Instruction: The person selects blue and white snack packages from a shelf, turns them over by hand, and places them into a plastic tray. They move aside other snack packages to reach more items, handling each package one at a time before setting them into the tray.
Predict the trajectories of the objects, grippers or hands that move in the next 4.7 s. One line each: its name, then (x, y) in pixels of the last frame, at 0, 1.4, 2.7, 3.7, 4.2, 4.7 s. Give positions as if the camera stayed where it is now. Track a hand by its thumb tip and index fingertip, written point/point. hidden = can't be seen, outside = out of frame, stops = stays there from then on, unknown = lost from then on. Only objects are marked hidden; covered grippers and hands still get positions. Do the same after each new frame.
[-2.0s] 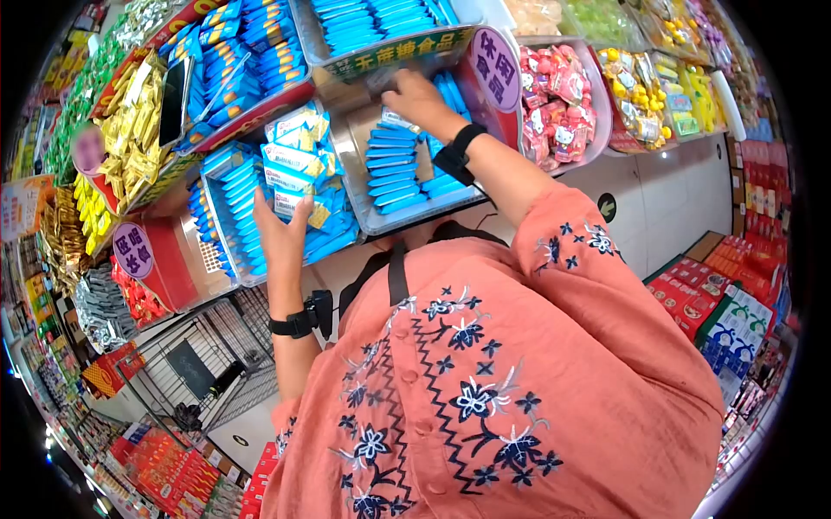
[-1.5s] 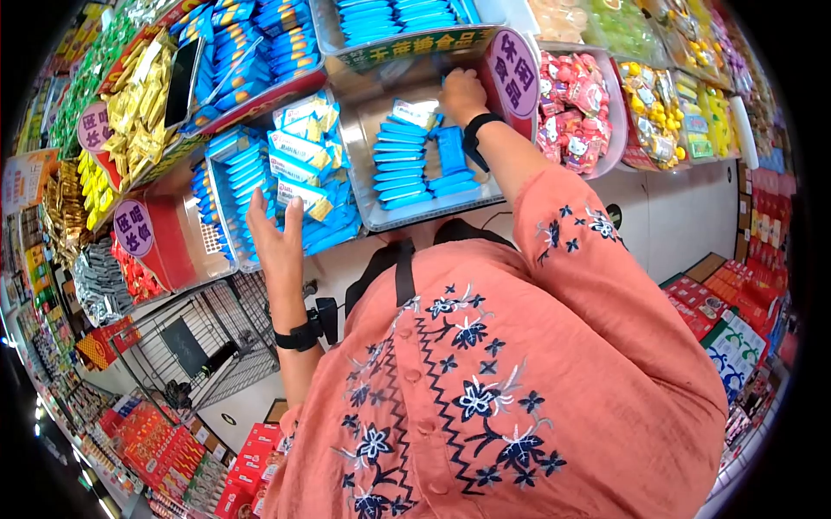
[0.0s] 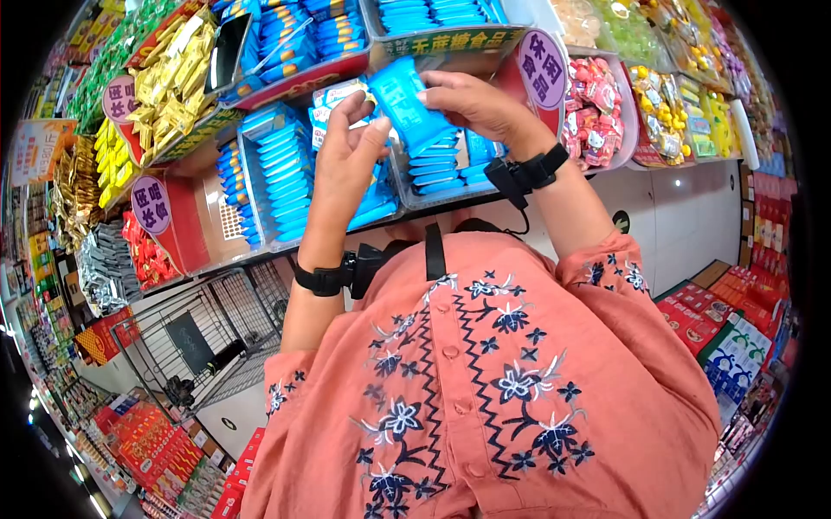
small bunch of blue and white snack packs: (408, 104) (330, 115) (329, 50) (336, 90) stops
left hand: (387, 122)/(362, 97) (301, 124)/(336, 111) (307, 65)/(314, 50) (320, 78)/(318, 97) (285, 126)/(283, 129) (296, 180)/(295, 181)
right hand: (421, 96)/(402, 91) (362, 100)/(348, 91) (376, 15)/(359, 14) (467, 88)/(459, 85) (440, 116)/(449, 96) (436, 141)/(433, 106)

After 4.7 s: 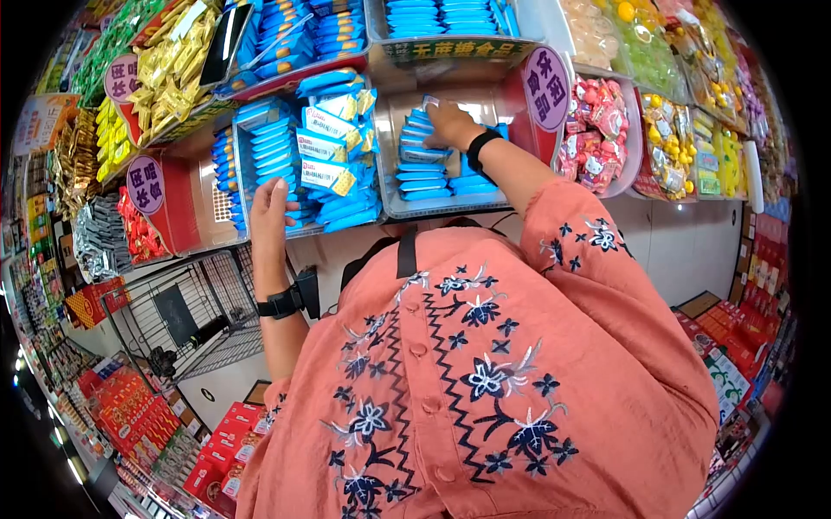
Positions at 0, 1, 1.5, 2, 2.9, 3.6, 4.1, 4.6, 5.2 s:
stack of blue and white snack packs: (421, 127) (392, 101) (326, 117) (311, 119) (329, 116) (330, 102) stops
left hand: (280, 181)/(282, 180) (294, 127)/(307, 122) (277, 111)/(304, 108) (276, 130)/(294, 131) (296, 148)/(289, 138) (273, 171)/(259, 162) (291, 179)/(273, 161) (283, 179)/(275, 160) (311, 200)/(302, 184)
right hand: (428, 148)/(431, 112) (411, 81)/(395, 94) (343, 102)/(343, 100) (316, 115)/(324, 88) (340, 83)/(343, 76) (355, 93)/(362, 79) (369, 83)/(381, 77) (453, 111)/(459, 96) (443, 114)/(446, 106)

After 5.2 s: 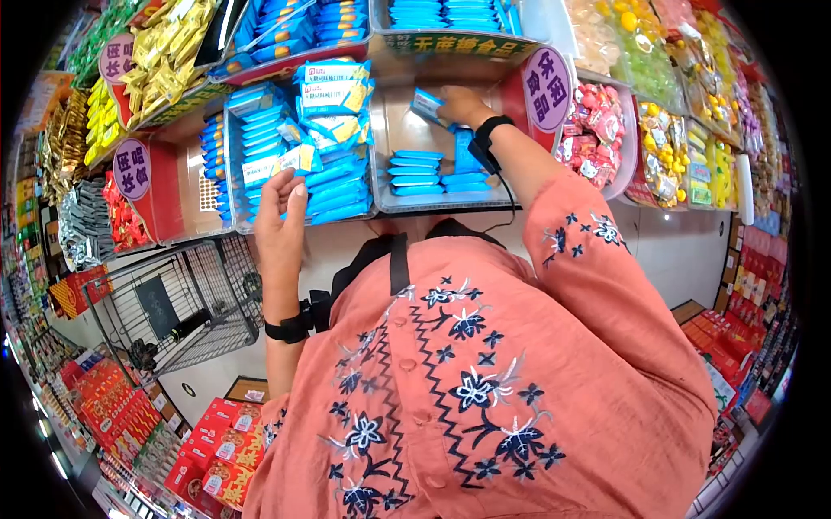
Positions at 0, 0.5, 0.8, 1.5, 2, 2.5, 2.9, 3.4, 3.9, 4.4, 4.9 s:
row of blue and white snack packs: (415, 173) (415, 173) (413, 175) (406, 167) (405, 150) (427, 95) (235, 138) (239, 139) (252, 132) stops
blue and white snack pack: (430, 106) (424, 132) hidden hidden hidden hidden hidden hidden hidden hidden hidden
left hand: (302, 189)/(293, 172) (415, 154)/(407, 133) (413, 169)/(404, 150) (343, 191)/(334, 177) (319, 196)/(312, 183) (276, 195)/(274, 184) (242, 204)/(242, 193) (239, 231)/(239, 221) (336, 181)/(342, 165) (481, 131)/(457, 138) (492, 134)/(473, 143)
right hand: (439, 110)/(442, 103) (439, 135)/(442, 122) (428, 189)/(416, 150) (423, 186)/(396, 141) (419, 170)/(397, 121) (405, 112)/(413, 68) (239, 173)/(209, 115) (230, 163)/(211, 119) (476, 141)/(476, 128) (492, 152)/(499, 140) (485, 143)/(485, 137)

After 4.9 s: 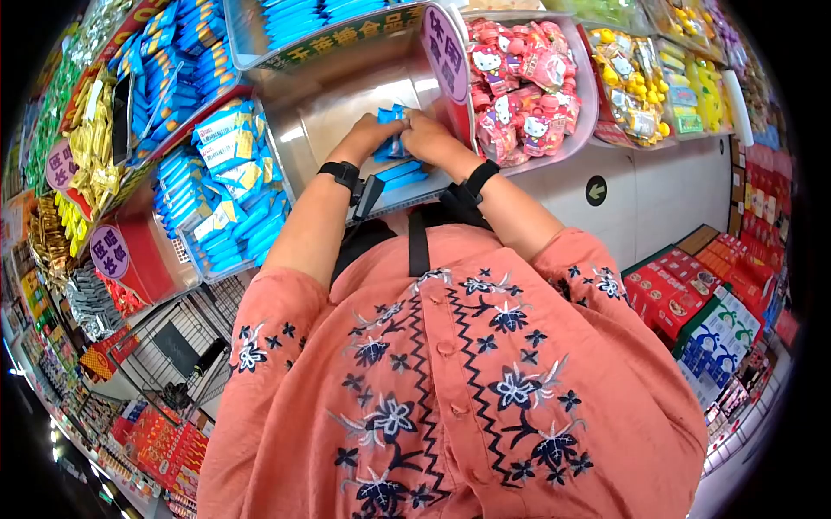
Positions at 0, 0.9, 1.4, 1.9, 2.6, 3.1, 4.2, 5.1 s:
loose bunch of blue snack packs: (396, 143) (391, 159) (380, 165) (380, 164) (372, 167) (381, 156) (170, 237) (210, 243)
left hand: (408, 121)/(393, 134) (393, 183)/(371, 134) (375, 180)/(358, 142) (386, 183)/(367, 139) (380, 173)/(369, 166) (381, 155)/(367, 149) (182, 249)/(169, 243) (267, 198)/(216, 177)
right hand: (404, 132)/(407, 122) (398, 148)/(406, 136) (395, 152)/(394, 148) (383, 152)/(392, 149) (371, 157)/(374, 157) (375, 144)/(375, 148) (167, 250)/(175, 230) (237, 166)/(241, 171)

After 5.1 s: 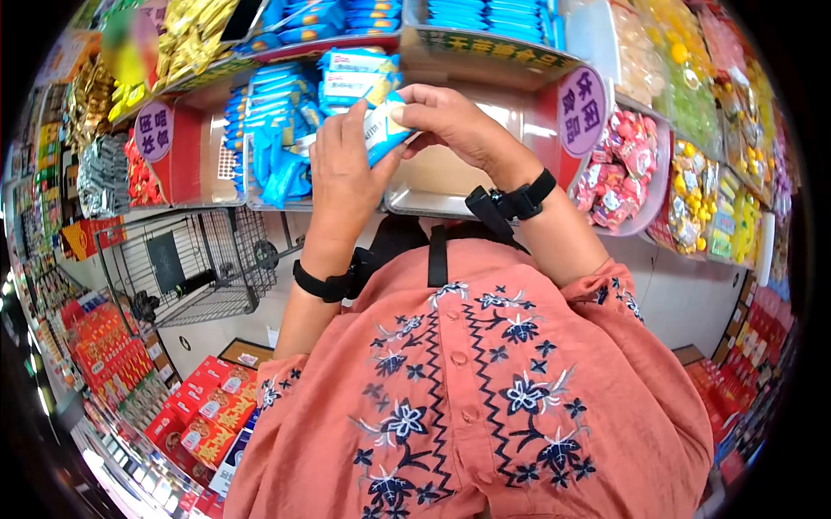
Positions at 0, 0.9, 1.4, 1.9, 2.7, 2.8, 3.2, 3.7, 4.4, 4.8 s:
black smartphone: (243, 18) (243, 18) (243, 18) (243, 18) (243, 18) (256, 2) outside outside (251, 3) (251, 3)
blue and white snack pack: (384, 128) (466, 129) (458, 127) (443, 89) stops
left hand: (397, 150)/(365, 103) (438, 126)/(434, 118) (436, 126)/(415, 99) (428, 148)/(411, 118) (264, 33)/(249, 21) (253, 10)/(224, 1) outside outside outside (459, 108)/(443, 93)
right hand: (398, 105)/(385, 111) (497, 114)/(484, 110) (478, 132)/(475, 120) (457, 95)/(458, 88) (451, 89)/(463, 83) (451, 89)/(464, 85) (458, 90)/(469, 86) (459, 91)/(470, 84) (460, 91)/(473, 87) (461, 91)/(463, 88)

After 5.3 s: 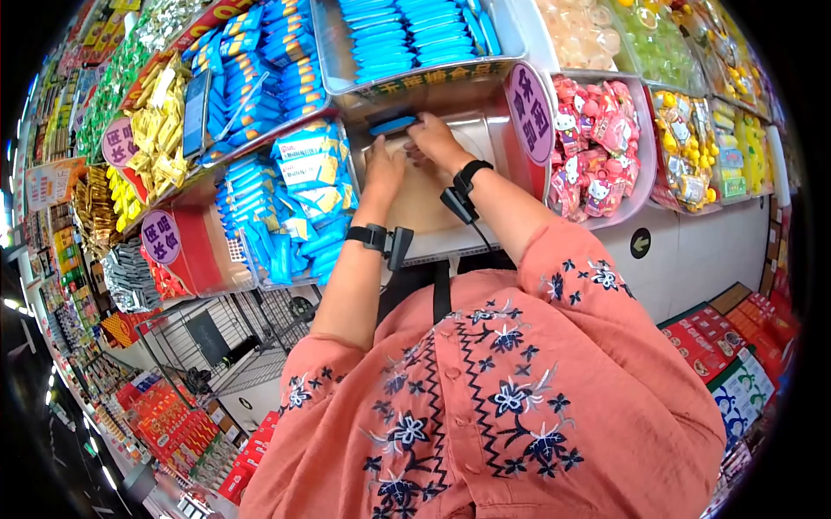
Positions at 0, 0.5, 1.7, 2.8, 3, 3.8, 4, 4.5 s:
blue and white snack pack: hidden hidden (305, 173) (364, 192) (373, 188) (415, 160) (419, 149) (406, 133)
left hand: (400, 151)/(378, 136) (402, 141)/(382, 126) (288, 179)/(271, 170) (328, 200)/(334, 191) (337, 195)/(344, 187) (400, 171)/(394, 168) (407, 158)/(402, 163) (392, 137)/(383, 139)
right hand: (411, 128)/(411, 120) (412, 123)/(415, 113) (335, 169)/(339, 166) (391, 176)/(394, 181) (403, 172)/(403, 176) (436, 157)/(438, 151) (436, 146)/(438, 140) (424, 136)/(427, 130)

